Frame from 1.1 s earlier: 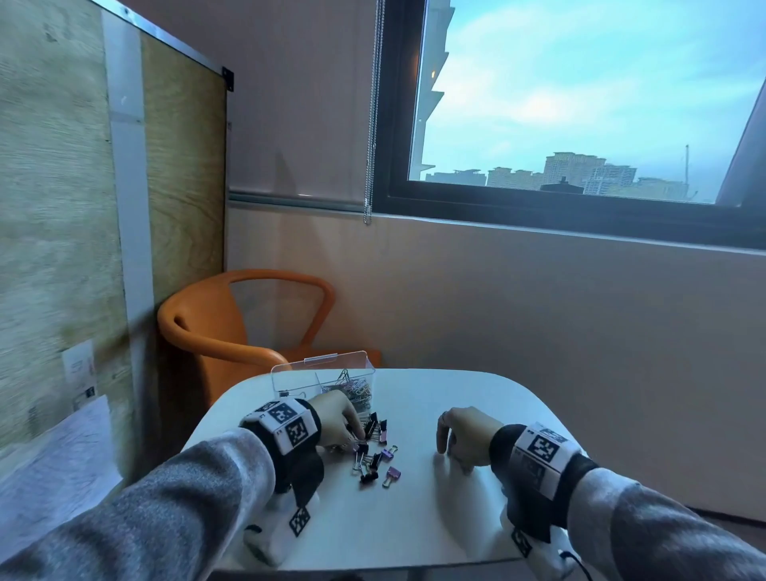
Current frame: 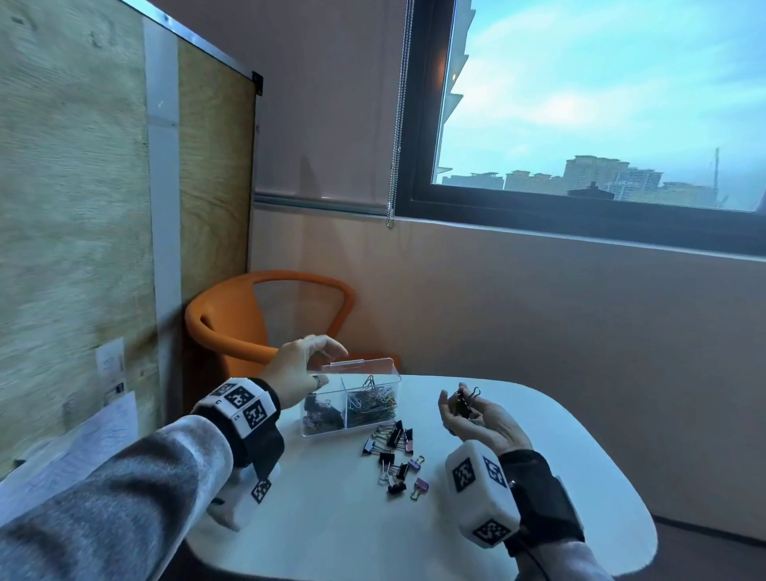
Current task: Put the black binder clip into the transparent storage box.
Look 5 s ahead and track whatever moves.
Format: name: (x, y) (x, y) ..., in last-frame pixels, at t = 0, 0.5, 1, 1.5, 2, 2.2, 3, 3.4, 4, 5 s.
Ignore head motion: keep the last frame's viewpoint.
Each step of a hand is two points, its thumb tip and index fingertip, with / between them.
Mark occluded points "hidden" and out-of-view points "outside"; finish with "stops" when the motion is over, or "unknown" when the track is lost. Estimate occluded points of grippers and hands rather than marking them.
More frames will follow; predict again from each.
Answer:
bunch of black binder clips: (464, 403) (373, 374) hidden hidden hidden hidden hidden hidden hidden hidden
black binder clip: (396, 486) (396, 486) (396, 486) (396, 486) (396, 486) (389, 469) (392, 450) (342, 370) hidden hidden
small bunch of binder clips: (401, 436) (401, 436) (401, 436) (401, 436) (411, 448) (415, 453) (425, 439) (425, 383) (360, 365) hidden
left hand: (328, 380)/(348, 359) (323, 415)/(324, 377) (308, 406)/(323, 376) (360, 383)/(354, 363) (397, 474)/(387, 444) (391, 467)/(386, 444) (386, 438)/(385, 426) (338, 366)/(335, 357) (312, 395)/(326, 349) (402, 439)/(410, 411)
right hand: (455, 387)/(457, 384) (379, 357)/(371, 355) (333, 339)/(318, 367) (406, 397)/(398, 381) (411, 490)/(396, 442) (413, 476)/(409, 446) (423, 450)/(435, 442) (422, 388)/(433, 388) (358, 364)/(361, 361) (425, 469)/(420, 431)

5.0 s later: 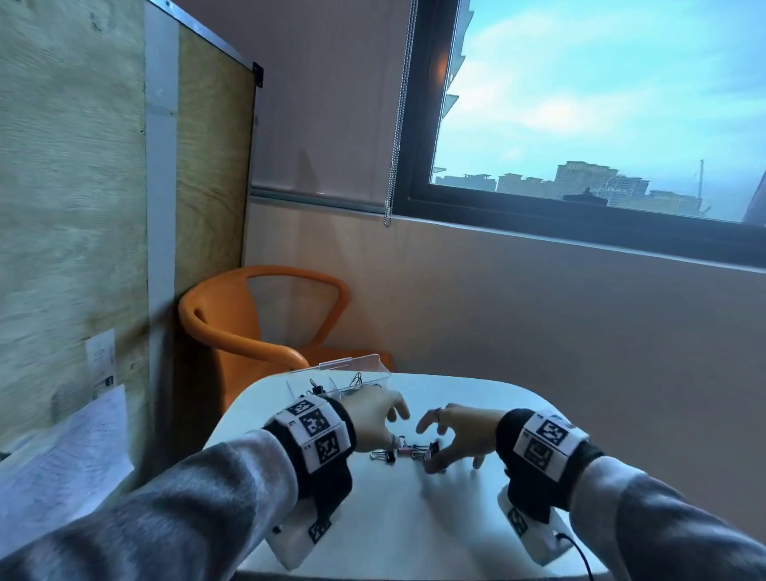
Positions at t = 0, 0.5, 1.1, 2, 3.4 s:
black binder clip: (432, 449) (444, 439) (458, 426) hidden hidden
left hand: (400, 437)/(407, 409) (406, 473)/(408, 453) (387, 447)/(392, 437) (338, 381)/(324, 339) (310, 429)/(308, 388)
right hand: (422, 466)/(416, 429) (432, 470)/(429, 463) (452, 419)/(455, 415) (403, 484)/(440, 487) (321, 341)/(315, 341)

